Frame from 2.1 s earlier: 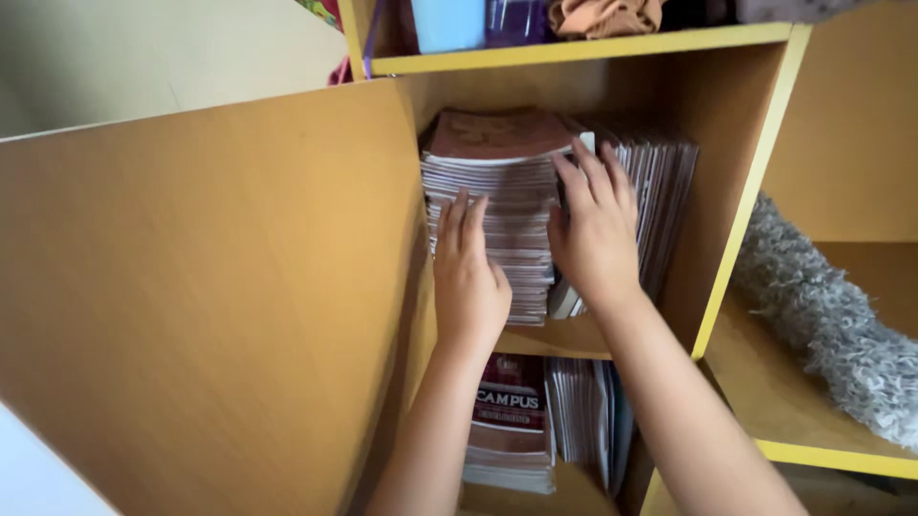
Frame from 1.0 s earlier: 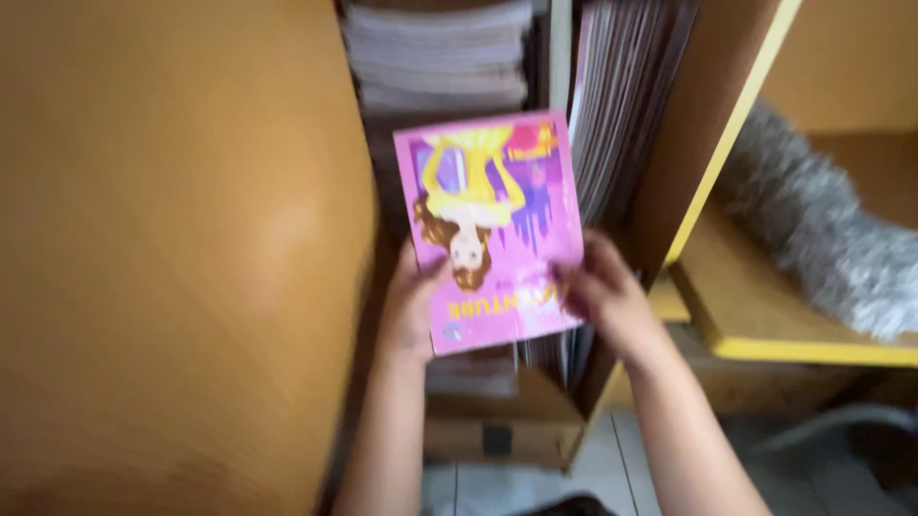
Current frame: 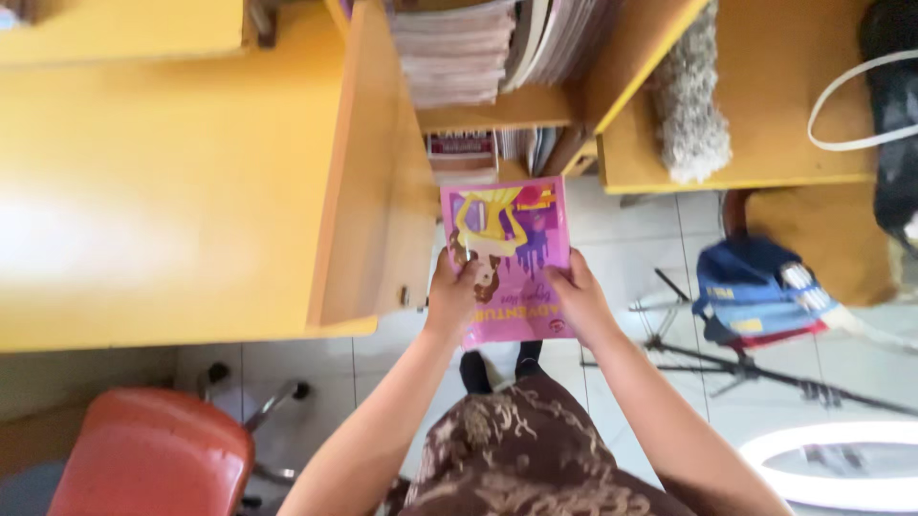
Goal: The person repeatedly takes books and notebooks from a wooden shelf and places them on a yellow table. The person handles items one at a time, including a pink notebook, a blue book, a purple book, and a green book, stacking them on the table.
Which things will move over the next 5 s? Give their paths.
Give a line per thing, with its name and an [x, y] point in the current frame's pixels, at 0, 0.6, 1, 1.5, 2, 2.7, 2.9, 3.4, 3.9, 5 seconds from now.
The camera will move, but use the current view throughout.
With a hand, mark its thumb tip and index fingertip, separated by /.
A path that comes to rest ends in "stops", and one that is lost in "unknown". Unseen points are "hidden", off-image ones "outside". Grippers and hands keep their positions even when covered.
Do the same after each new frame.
pink princess notebook: [509, 262] outside outside outside outside outside outside outside outside outside
left hand: [474, 263]/[466, 243] outside outside outside outside outside outside outside outside outside
right hand: [549, 273]/[550, 256] outside outside outside/[40, 488] outside outside outside outside outside outside

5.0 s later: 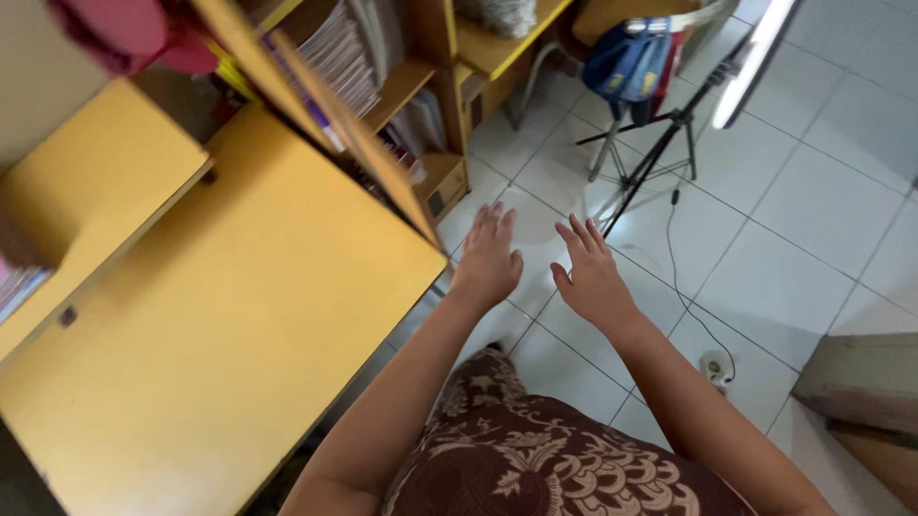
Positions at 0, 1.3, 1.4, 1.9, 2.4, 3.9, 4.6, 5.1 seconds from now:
lavender bunny notebook: hidden hidden hidden outside outside [360, 70] [480, 96] [506, 191]
left hand: [516, 256]/[507, 214] [427, 60]/[395, 48] [415, 63]/[385, 54] [361, 70]/[338, 55] [367, 54]/[353, 39] [365, 90]/[352, 87] [470, 125]/[453, 126] [498, 221]/[453, 213]
right hand: [554, 268]/[558, 227] [446, 46]/[425, 20] [433, 50]/[412, 23] [379, 78]/[364, 55] [373, 30]/[369, 2] [390, 64]/[385, 49] [507, 95]/[497, 85] [530, 184]/[508, 149]

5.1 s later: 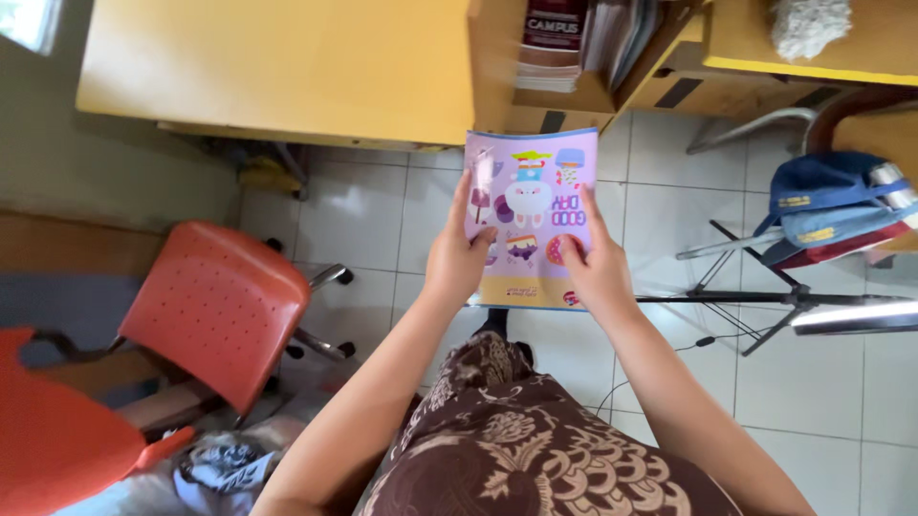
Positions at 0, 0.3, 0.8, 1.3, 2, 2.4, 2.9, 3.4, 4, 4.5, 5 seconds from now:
lavender bunny notebook: [529, 219] [390, 202] [184, 109] outside outside outside outside outside stops
left hand: [495, 235]/[467, 180] [354, 218]/[342, 186] [124, 111]/[114, 83] outside outside outside outside outside [387, 187]/[420, 152] [520, 118]/[552, 75] outside
right hand: [563, 241]/[587, 187] [415, 213]/[412, 167] [188, 108]/[184, 64] outside outside outside outside outside [375, 220]/[413, 200] [517, 156]/[562, 123] [597, 0]/outside

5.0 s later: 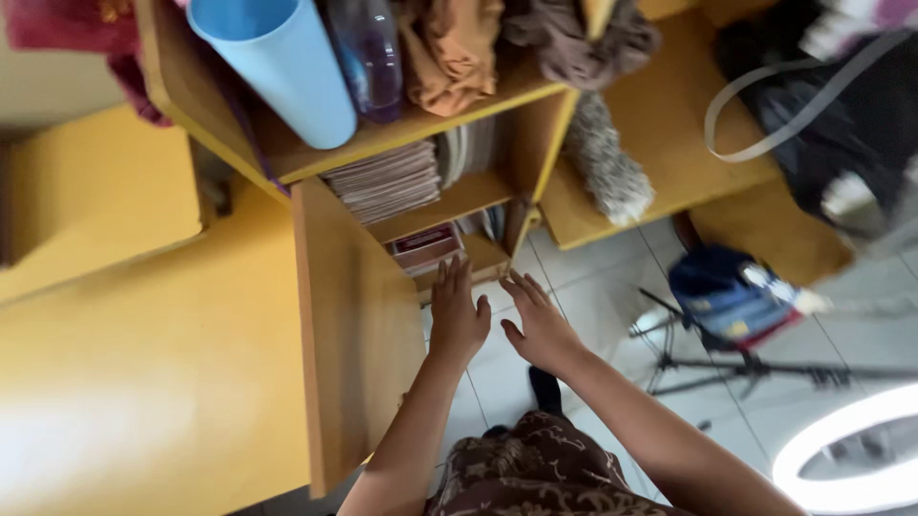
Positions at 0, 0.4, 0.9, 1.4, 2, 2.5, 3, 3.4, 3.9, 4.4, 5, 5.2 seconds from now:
black notebook with red car: hidden hidden [384, 110] [398, 134] [432, 212] [438, 216] [484, 286] [522, 476] outside outside outside outside
left hand: [485, 301]/[469, 263] [435, 221]/[423, 194] [410, 195]/[403, 175] [406, 195]/[401, 172] [401, 210]/[388, 189] [418, 229]/[404, 216] [460, 301]/[449, 288] [481, 468]/[466, 440] outside outside outside outside
right hand: [504, 325]/[505, 281] [462, 230]/[456, 197] [443, 207]/[443, 185] [434, 131]/[427, 126] [476, 229]/[466, 214] [468, 215]/[465, 201] [518, 280]/[519, 271] [555, 441]/[558, 407] outside/[470, 513] outside outside outside

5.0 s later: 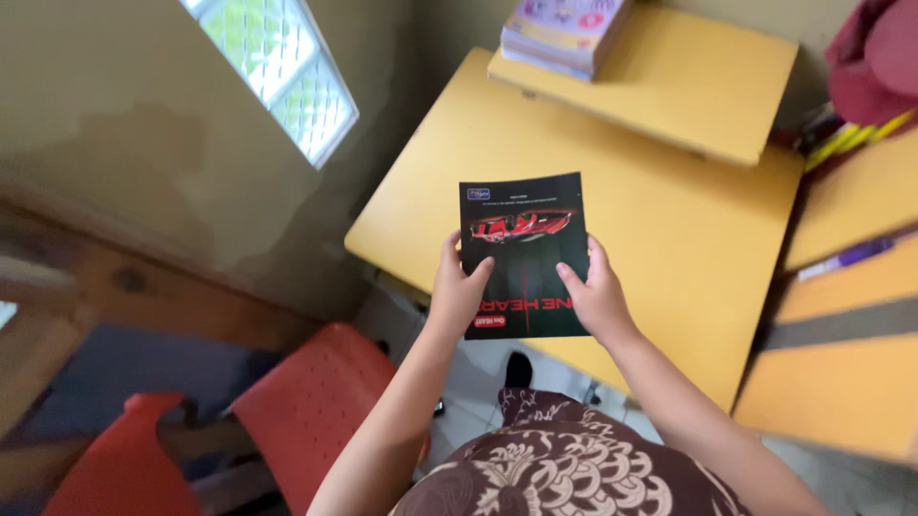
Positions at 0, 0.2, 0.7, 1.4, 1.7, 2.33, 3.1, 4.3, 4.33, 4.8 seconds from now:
black notebook with red car: [525, 257] [525, 182] [547, 9] outside outside outside hidden hidden hidden hidden
left hand: [491, 265]/[465, 235] [493, 186]/[467, 156] [521, 13]/outside [534, 2]/outside [533, 12]/outside outside outside [833, 306]/[845, 289] [831, 305]/[843, 287] [837, 292]/[857, 275]
right hand: [562, 272]/[584, 240] [563, 192]/[580, 164] [579, 39]/[607, 8] [590, 25]/[612, 14] [586, 73]/[612, 60] outside outside [836, 340]/[861, 324] [833, 339]/[858, 324] outside

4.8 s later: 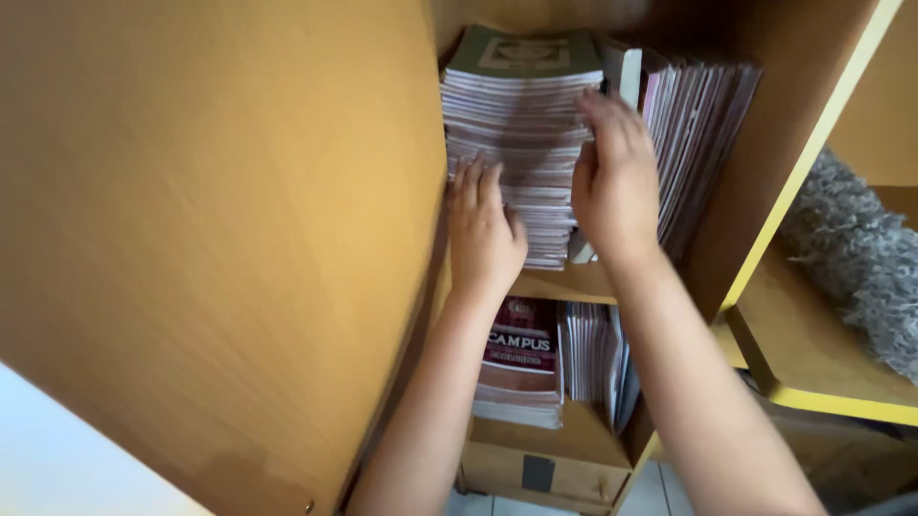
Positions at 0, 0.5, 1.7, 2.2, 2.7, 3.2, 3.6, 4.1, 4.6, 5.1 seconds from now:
green panda notebook: [525, 54] [538, 58] [536, 283] [562, 377] hidden hidden outside outside outside [73, 67]
left hand: [507, 212]/[495, 165] [512, 169]/[494, 129] [514, 282]/[504, 273] [507, 391]/[493, 383] unknown
right hand: [595, 150]/[586, 103] [602, 114]/[600, 84] [583, 284]/[593, 265] [638, 389]/[652, 357] unknown

